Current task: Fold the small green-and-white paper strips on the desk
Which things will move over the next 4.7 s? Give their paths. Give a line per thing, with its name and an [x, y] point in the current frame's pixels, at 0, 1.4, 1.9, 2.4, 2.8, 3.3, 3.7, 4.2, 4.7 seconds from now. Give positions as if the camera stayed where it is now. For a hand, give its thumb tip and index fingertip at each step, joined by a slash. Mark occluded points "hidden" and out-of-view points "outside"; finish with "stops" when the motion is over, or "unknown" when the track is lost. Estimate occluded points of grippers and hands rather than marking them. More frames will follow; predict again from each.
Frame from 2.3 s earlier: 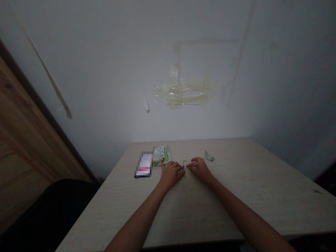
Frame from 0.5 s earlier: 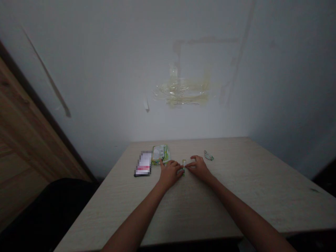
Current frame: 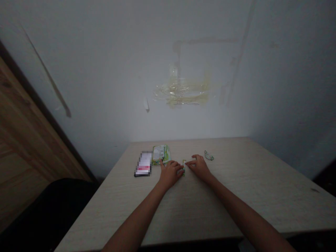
right hand: [189, 164]/[187, 163] [187, 165]/[187, 164] [187, 167]/[187, 165] [186, 170]/[187, 165] [186, 174]/[187, 164] [186, 170]/[187, 165] [186, 169]/[187, 165] [186, 176]/[187, 165] [189, 170]/[187, 170]

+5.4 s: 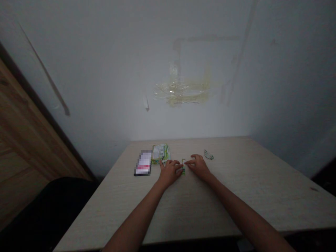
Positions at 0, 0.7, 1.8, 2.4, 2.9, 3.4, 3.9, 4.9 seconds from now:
right hand: [189, 164]/[186, 162] [188, 162]/[185, 159] [186, 167]/[186, 166] [186, 173]/[186, 166] [188, 170]/[186, 167] [188, 168]/[186, 168] [188, 163]/[185, 162] [190, 165]/[185, 161]

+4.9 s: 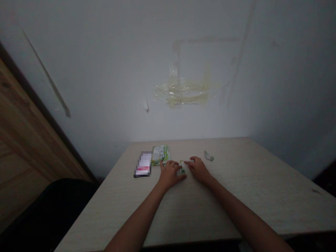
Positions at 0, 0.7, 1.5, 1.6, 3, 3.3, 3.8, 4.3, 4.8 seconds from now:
left hand: [185, 176]/[183, 168] [185, 171]/[184, 166] [185, 170]/[186, 164] [185, 170]/[186, 164] [185, 171]/[184, 164] [184, 170]/[183, 162] [182, 168]/[182, 161] stops

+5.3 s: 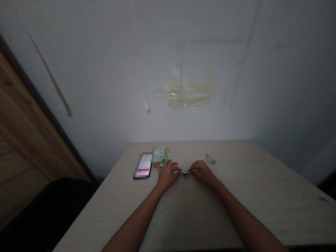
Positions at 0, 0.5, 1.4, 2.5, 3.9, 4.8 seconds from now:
left hand: [179, 173]/[182, 171] [184, 174]/[182, 173] stops

